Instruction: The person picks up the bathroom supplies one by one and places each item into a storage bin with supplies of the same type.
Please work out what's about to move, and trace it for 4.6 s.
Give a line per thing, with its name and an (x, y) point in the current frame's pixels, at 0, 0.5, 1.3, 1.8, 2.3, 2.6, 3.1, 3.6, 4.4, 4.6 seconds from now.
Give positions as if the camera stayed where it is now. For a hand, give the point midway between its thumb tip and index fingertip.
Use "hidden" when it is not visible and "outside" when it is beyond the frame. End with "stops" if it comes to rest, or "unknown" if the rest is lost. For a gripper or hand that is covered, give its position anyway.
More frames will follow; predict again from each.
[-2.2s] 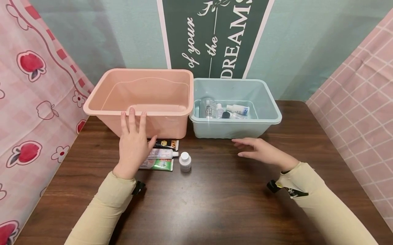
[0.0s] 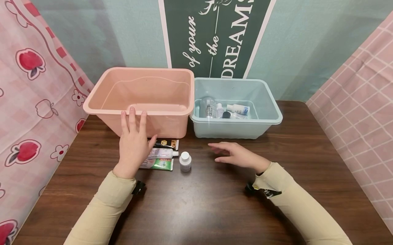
right hand: (216, 154) (211, 155) (202, 159) (197, 159) (190, 161) (187, 162) (186, 161) (185, 155) (189, 157) (190, 158)

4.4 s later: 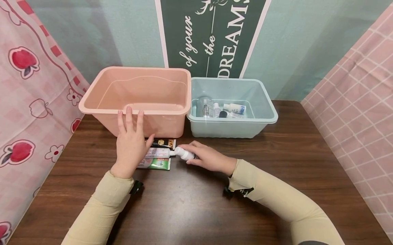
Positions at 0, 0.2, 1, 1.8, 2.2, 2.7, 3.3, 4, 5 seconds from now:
small white bottle: (185, 154) (185, 156) (188, 157) (196, 155) (202, 153) (211, 154) (224, 153) (229, 152) (234, 151)
right hand: (186, 156) (187, 157) (193, 156) (203, 154) (209, 153) (217, 154) (230, 155) (235, 154) (241, 153)

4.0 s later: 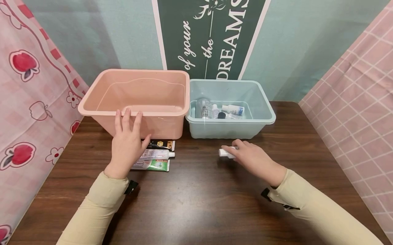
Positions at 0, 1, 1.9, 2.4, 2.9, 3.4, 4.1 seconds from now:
small white bottle: (227, 152) (233, 152) (236, 150) (240, 145) (242, 141) (245, 139) (246, 136)
right hand: (233, 154) (239, 154) (242, 151) (247, 148) (249, 143) (250, 141) (252, 139)

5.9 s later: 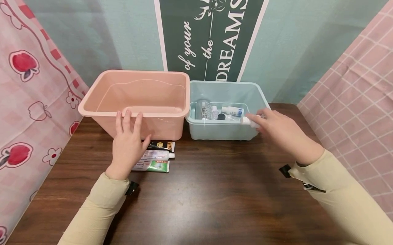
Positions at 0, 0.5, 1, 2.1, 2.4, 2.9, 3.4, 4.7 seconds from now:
small white bottle: (251, 121) (251, 117) (251, 113) (244, 111) (244, 108) (243, 106) (240, 103) (238, 98)
right hand: (258, 123) (258, 118) (257, 114) (249, 112) (249, 109) (248, 107) (245, 103) (243, 98)

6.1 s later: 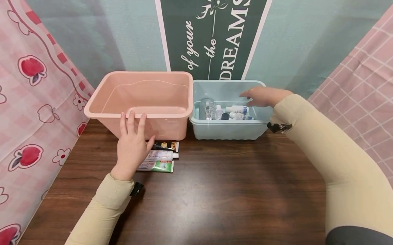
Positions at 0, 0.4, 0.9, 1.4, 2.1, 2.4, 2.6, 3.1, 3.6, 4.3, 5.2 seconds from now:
left hand: (150, 126) (151, 126) (151, 126) (150, 126) (151, 126) (150, 126) (150, 126) (151, 126) (151, 125) (150, 128) (154, 151)
right hand: (249, 101) (249, 105) (250, 109) (252, 112) (254, 116) (255, 118) (256, 119) (256, 123) stops

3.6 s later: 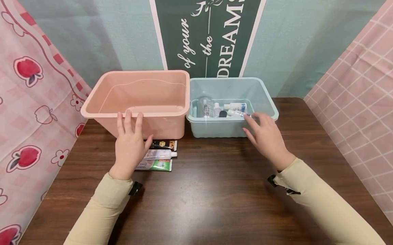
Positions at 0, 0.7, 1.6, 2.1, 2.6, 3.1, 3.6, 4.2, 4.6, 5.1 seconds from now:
green and white toothpaste tube: (152, 165) (152, 165) (152, 165) (152, 165) (151, 165) (152, 166) (147, 158) (144, 153) (141, 152) (140, 149)
left hand: (147, 124) (147, 127) (151, 150) (147, 167) (143, 170) (142, 169) (138, 160) (132, 155) (130, 154) (126, 152)

